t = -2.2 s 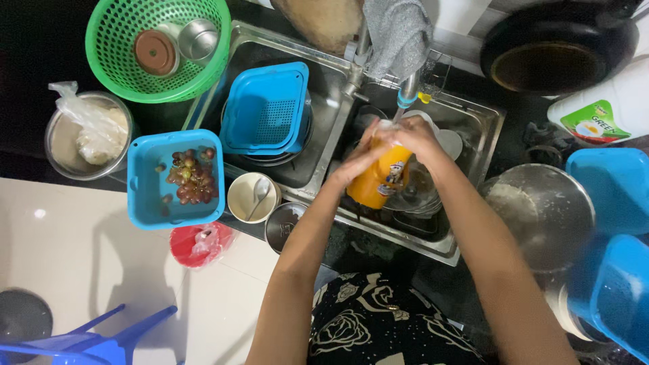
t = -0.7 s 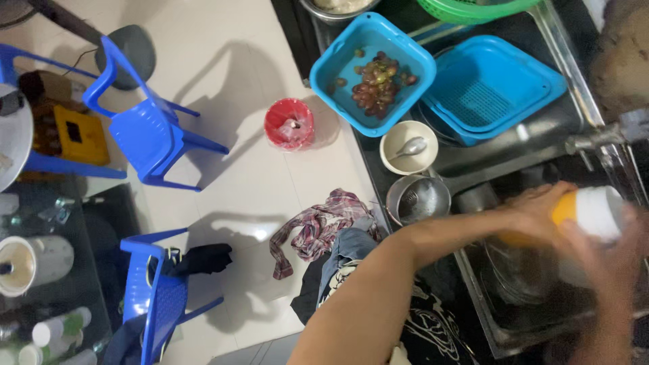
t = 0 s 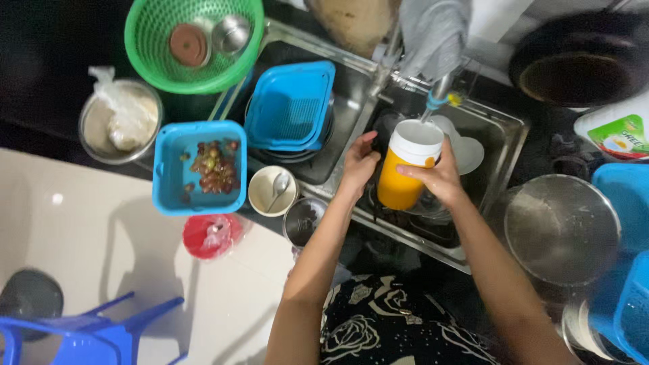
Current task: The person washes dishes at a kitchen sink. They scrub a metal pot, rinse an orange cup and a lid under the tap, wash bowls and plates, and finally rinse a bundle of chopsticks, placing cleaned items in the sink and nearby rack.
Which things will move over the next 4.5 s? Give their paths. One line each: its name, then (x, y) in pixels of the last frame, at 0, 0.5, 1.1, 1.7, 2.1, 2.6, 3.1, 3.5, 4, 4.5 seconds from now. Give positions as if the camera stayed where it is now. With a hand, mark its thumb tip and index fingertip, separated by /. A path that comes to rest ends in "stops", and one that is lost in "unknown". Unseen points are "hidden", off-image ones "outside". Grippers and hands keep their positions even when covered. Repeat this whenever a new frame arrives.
orange jug with white rim: (408, 165) (402, 184) (406, 172) (400, 139) (398, 156) (406, 170) (425, 206) (425, 200) (436, 153) (425, 146)
left hand: (377, 155)/(377, 134) (395, 127)/(402, 128) (409, 131)/(415, 131) (393, 136)/(385, 128) (388, 138)/(398, 141) (379, 136)/(394, 145) (414, 138)/(412, 124) (417, 151)/(430, 132) (402, 132)/(409, 128) (399, 143)/(400, 132)
right hand: (398, 166)/(423, 130) (406, 171)/(410, 152) (435, 141)/(416, 144) (393, 145)/(409, 119) (396, 128)/(397, 116) (394, 156)/(409, 135) (413, 221)/(433, 167) (417, 225)/(419, 171) (428, 173)/(415, 131) (410, 140)/(404, 134)

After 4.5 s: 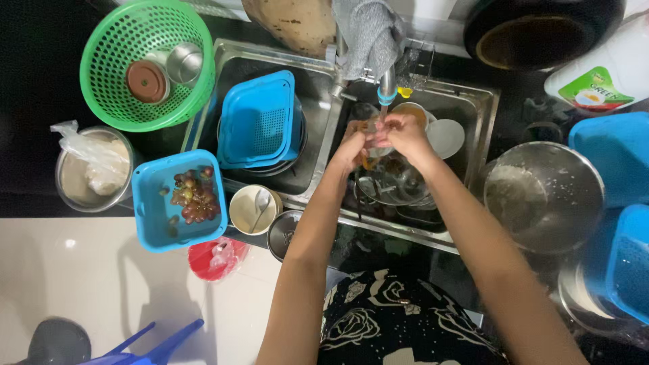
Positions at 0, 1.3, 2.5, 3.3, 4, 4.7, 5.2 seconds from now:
orange jug with white rim: (398, 130) (378, 137) (399, 169) (420, 172) (379, 156) (377, 140) (398, 130)
left hand: (372, 132)/(372, 121) (382, 161)/(363, 118) (379, 116)/(388, 107) (391, 140)/(394, 139) (356, 84)/(362, 90) (378, 99)/(382, 108) (367, 108)/(375, 121)
right hand: (380, 127)/(373, 122) (398, 137)/(394, 131) (389, 177)/(397, 139) (398, 169)/(428, 136) (378, 153)/(395, 130) (387, 104)/(372, 117) (397, 117)/(434, 118)

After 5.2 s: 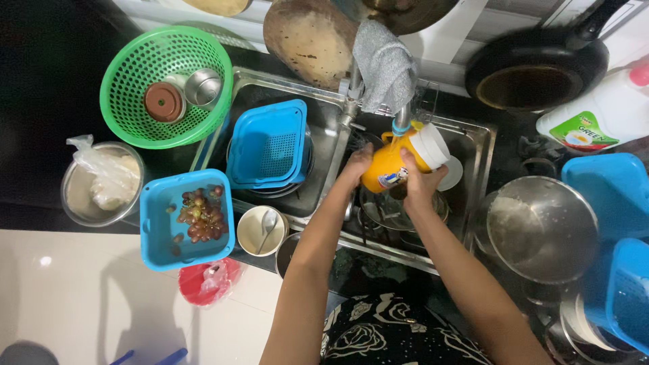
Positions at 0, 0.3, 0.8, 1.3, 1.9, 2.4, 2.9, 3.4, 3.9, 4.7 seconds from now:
orange jug with white rim: (402, 160) (395, 182) (407, 176) (375, 177) (248, 113) (262, 118) (271, 126) (268, 131) stops
glass pot lid: (398, 208) (398, 208) (398, 208) (398, 208) (398, 208) (398, 208) (393, 197) (390, 198) (377, 183) (375, 177)
left hand: (372, 139)/(378, 152) (363, 120)/(372, 125) (365, 131)/(369, 135) (366, 211)/(371, 150) (275, 118)/(230, 110) (285, 121)/(235, 107) (297, 136)/(250, 101) (364, 187)/(355, 172) (363, 176)/(361, 165) (369, 157)/(368, 157)
right hand: (403, 149)/(435, 151) (406, 154)/(395, 161) (403, 145)/(387, 152) (382, 147)/(362, 152) (356, 103)/(350, 106) (363, 145)/(361, 136) (393, 199)/(399, 178) (393, 181)/(397, 181) (389, 167)/(387, 159) (377, 186)/(378, 175)

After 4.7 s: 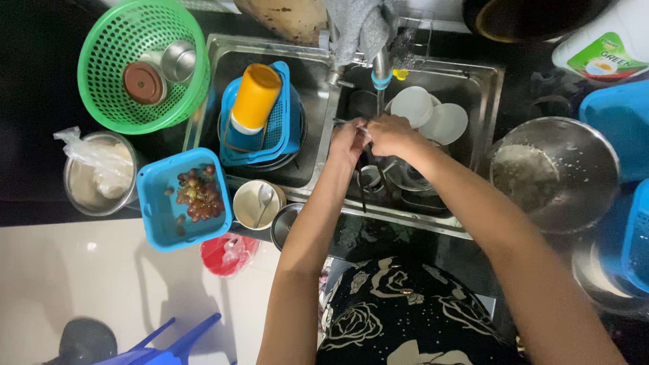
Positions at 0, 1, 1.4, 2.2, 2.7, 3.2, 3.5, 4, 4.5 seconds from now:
glass pot lid: (367, 135) (365, 131) (370, 120) (398, 124) (379, 140) (404, 132) (400, 136) (378, 147) (373, 132)
left hand: (365, 113)/(365, 114) (373, 131)/(363, 118) (356, 137)/(347, 114) (368, 140)/(369, 117) (356, 145)/(357, 142) (383, 136)/(383, 119) (379, 134)/(380, 116) (391, 149)/(385, 143) (368, 142)/(362, 137)
right hand: (375, 144)/(377, 132) (359, 119)/(355, 121) (363, 133)/(359, 134) (363, 123)/(361, 126) (368, 105)/(367, 109) (366, 116)/(359, 121) (371, 112)/(371, 115) (363, 130)/(370, 121) (373, 123)/(364, 127)

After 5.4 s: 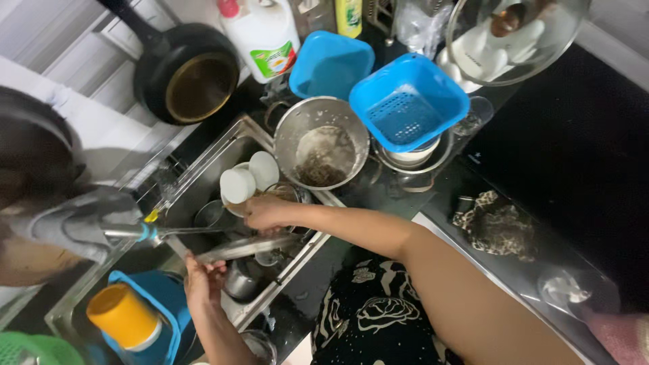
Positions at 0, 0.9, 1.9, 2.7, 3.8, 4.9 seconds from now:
glass pot lid: (248, 246) (511, 1) hidden hidden hidden hidden
steel pot with handles: (320, 143) (320, 143) (320, 143) (245, 192) (231, 207) (222, 215)
brown scrubbing cloth: (320, 169) (320, 169) (320, 169) hidden hidden (238, 211)
left hand: (190, 250)/(214, 253) (199, 210)/(205, 207) (198, 200)/(205, 196) (195, 196)/(200, 190) (191, 194)/(202, 192) (225, 250)/(185, 245)
right hand: (249, 220)/(249, 223) (487, 21)/(503, 6) (422, 67)/(423, 54) (266, 206)/(258, 205) (230, 211)/(229, 208) (260, 215)/(255, 212)

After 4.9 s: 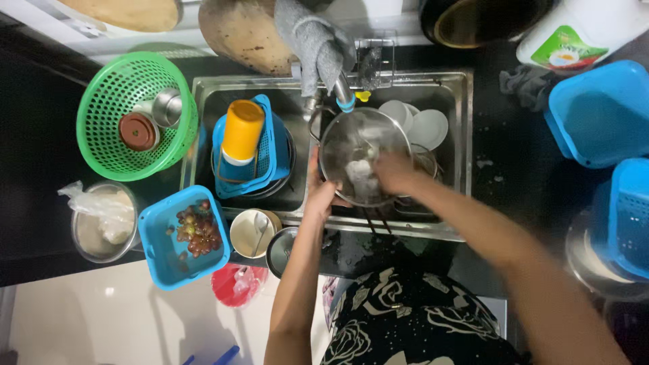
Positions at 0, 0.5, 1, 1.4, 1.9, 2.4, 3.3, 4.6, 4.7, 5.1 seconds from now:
steel pot with handles: (365, 157) (368, 164) (370, 159) (385, 161) (370, 165) (376, 165) (370, 159) (370, 155) (370, 156) (379, 158)
brown scrubbing cloth: (373, 162) (371, 163) (359, 196) (384, 179) (419, 156) (472, 157) hidden hidden hidden (599, 130)
leopard-print rag: outside outside outside outside outside outside hidden (354, 279) (384, 281) (488, 288)
left hand: (340, 183)/(315, 147) (345, 195)/(322, 163) (344, 188)/(317, 149) (355, 188)/(346, 158) (347, 199)/(330, 172) (352, 200)/(335, 171) (341, 194)/(333, 170) (345, 185)/(331, 165) (348, 185)/(341, 168) (359, 184)/(347, 165)
right hand: (379, 178)/(376, 171) (366, 168)/(362, 155) (357, 204)/(365, 209) (373, 137)/(368, 129) (431, 151)/(428, 142) (481, 153)/(481, 145) (477, 222)/(475, 204) (347, 290)/(340, 265) (371, 297)/(365, 272) (497, 302)/(508, 284)

